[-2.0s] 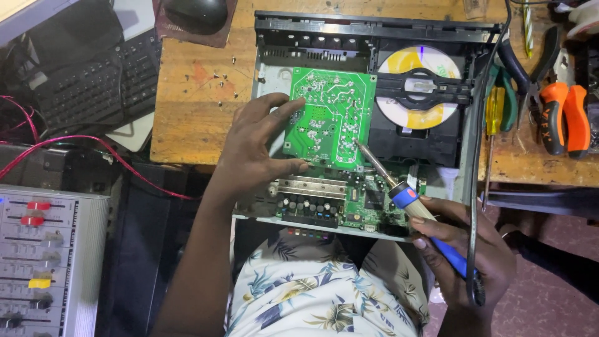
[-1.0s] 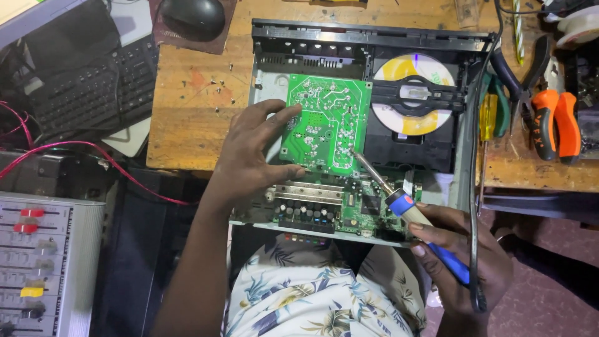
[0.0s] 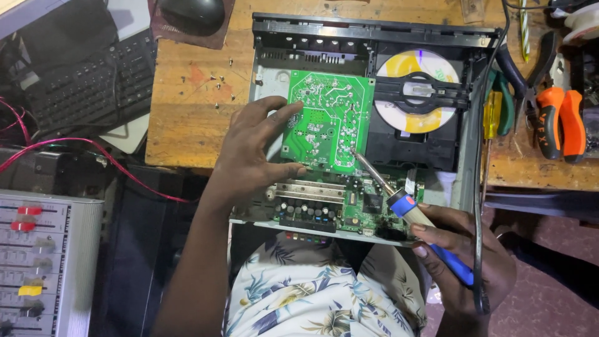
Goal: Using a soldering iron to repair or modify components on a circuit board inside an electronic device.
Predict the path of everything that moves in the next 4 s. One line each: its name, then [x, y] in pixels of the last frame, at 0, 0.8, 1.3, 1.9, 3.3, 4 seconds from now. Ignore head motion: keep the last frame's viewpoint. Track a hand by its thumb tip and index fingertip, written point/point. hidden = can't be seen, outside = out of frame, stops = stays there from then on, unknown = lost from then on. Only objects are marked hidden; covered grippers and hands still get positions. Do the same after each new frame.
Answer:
blue and grey soldering iron: [412, 214] [413, 213] [414, 213] [413, 213] [412, 213] [446, 211]
right hand: [418, 245]/[421, 230] [418, 244]/[421, 229] [419, 244]/[421, 229] [418, 244]/[422, 229] [415, 244]/[422, 230] [469, 241]/[466, 213]

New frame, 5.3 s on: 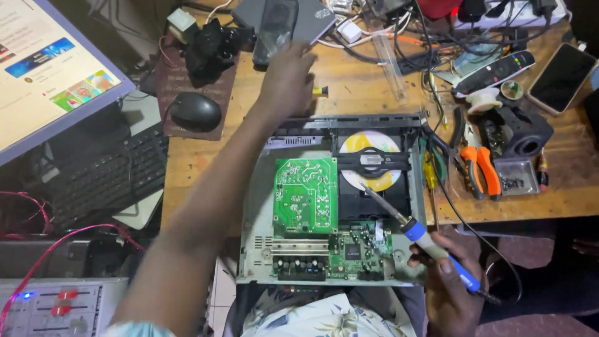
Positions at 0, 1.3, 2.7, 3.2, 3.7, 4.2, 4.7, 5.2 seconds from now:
blue and grey soldering iron: [422, 240] [421, 241] [423, 241] [428, 244] [389, 223] [382, 221] [373, 226] [371, 226]
left hand: [306, 76]/[318, 58] [307, 45]/[310, 45] [323, 72]/[320, 69] [301, 162]/[301, 157] [297, 191]/[300, 190] [318, 175]/[316, 175] [327, 176]/[323, 175] [324, 173]/[323, 173]
right hand: [444, 264]/[438, 237] [443, 264]/[436, 240] [447, 262]/[439, 238] [455, 266]/[442, 241] [403, 242]/[402, 224] [393, 240]/[392, 223] [382, 242]/[382, 227] [377, 245]/[376, 231]

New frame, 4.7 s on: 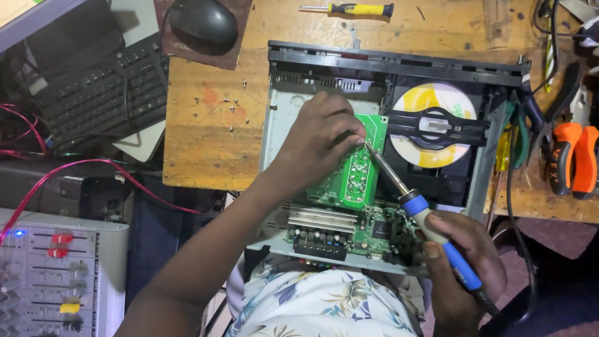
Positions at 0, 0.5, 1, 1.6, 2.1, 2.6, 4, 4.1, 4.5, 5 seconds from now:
left hand: [368, 139]/[363, 137] [366, 135]/[363, 134] [366, 137]/[364, 135] [367, 137]/[363, 136] [367, 138]/[364, 137] [367, 141]/[363, 138] [358, 132]/[355, 130] [349, 130]/[349, 129] [353, 155]/[344, 141] [361, 164]/[347, 150]
right hand: [430, 239]/[434, 220] [423, 241]/[424, 223] [423, 245]/[426, 228] [420, 244]/[426, 228] [415, 249]/[413, 235] [418, 247]/[423, 232] [427, 246]/[426, 227] stops

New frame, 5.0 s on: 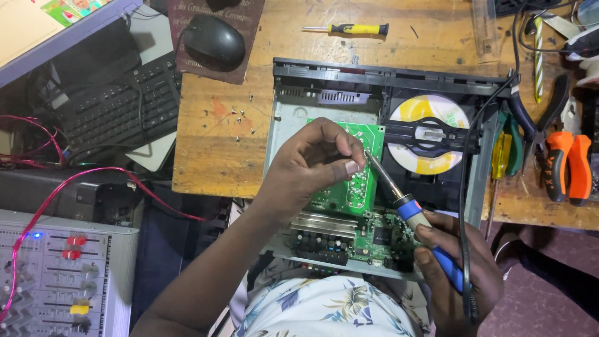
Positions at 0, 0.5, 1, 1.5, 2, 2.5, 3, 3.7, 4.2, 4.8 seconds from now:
blue and grey soldering iron: [416, 219] [416, 219] [416, 219] [416, 218] [416, 217] [416, 218] [417, 217] [417, 217] [415, 221] [399, 226]
left hand: [357, 167]/[344, 155] [354, 163]/[348, 156] [355, 146]/[357, 143] [353, 149]/[355, 155] [359, 148]/[358, 151] [359, 147]/[356, 149] [361, 147]/[358, 150] [354, 142]/[358, 150] [358, 141]/[360, 132] [350, 139]/[353, 134]
right hand: [421, 247]/[423, 229] [422, 248]/[423, 228] [421, 247]/[421, 228] [422, 247]/[421, 228] [423, 246]/[423, 226] [421, 245]/[423, 229] [424, 246]/[424, 226] [423, 247]/[423, 228] [420, 251]/[419, 232] [395, 250]/[392, 243]

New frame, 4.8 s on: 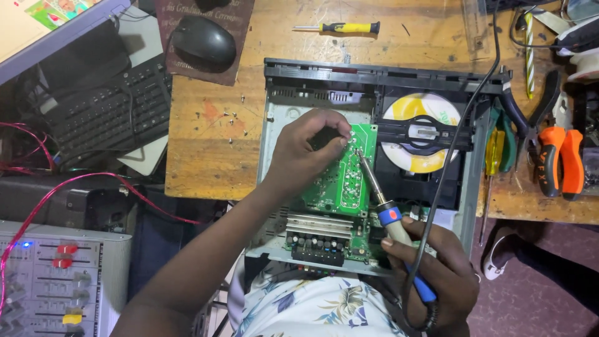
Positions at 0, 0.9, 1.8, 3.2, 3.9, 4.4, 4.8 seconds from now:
blue and grey soldering iron: [395, 227] [402, 222] [406, 222] [408, 221] [407, 221] [409, 222] [422, 224]
left hand: [344, 139]/[348, 135] [344, 142]/[349, 139] [335, 133]/[342, 127] stops
right hand: [392, 250]/[388, 243] [404, 248]/[409, 235] [408, 248]/[412, 234] [413, 250]/[411, 235] [409, 251]/[408, 236] [412, 252]/[408, 238] [427, 252]/[432, 241]

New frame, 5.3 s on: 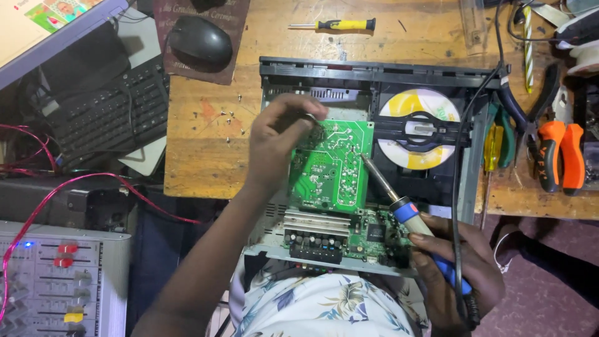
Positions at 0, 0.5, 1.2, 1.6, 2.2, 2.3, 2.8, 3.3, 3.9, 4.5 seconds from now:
blue and grey soldering iron: [413, 222] [404, 225] [414, 218] [412, 219] [410, 227] [409, 227] [421, 232] [415, 234] [409, 237] [410, 236]
left hand: [312, 122]/[316, 114] [300, 155]/[296, 129] [307, 169]/[290, 120] [313, 163]/[289, 118] stops
right hand: [418, 249]/[416, 236] [401, 251]/[405, 243] [413, 249]/[416, 234] [417, 250]/[422, 231] [415, 257]/[418, 242] [414, 256]/[418, 241] [431, 261]/[432, 245] [419, 259]/[425, 248] [408, 263]/[414, 256] [410, 263]/[417, 253]

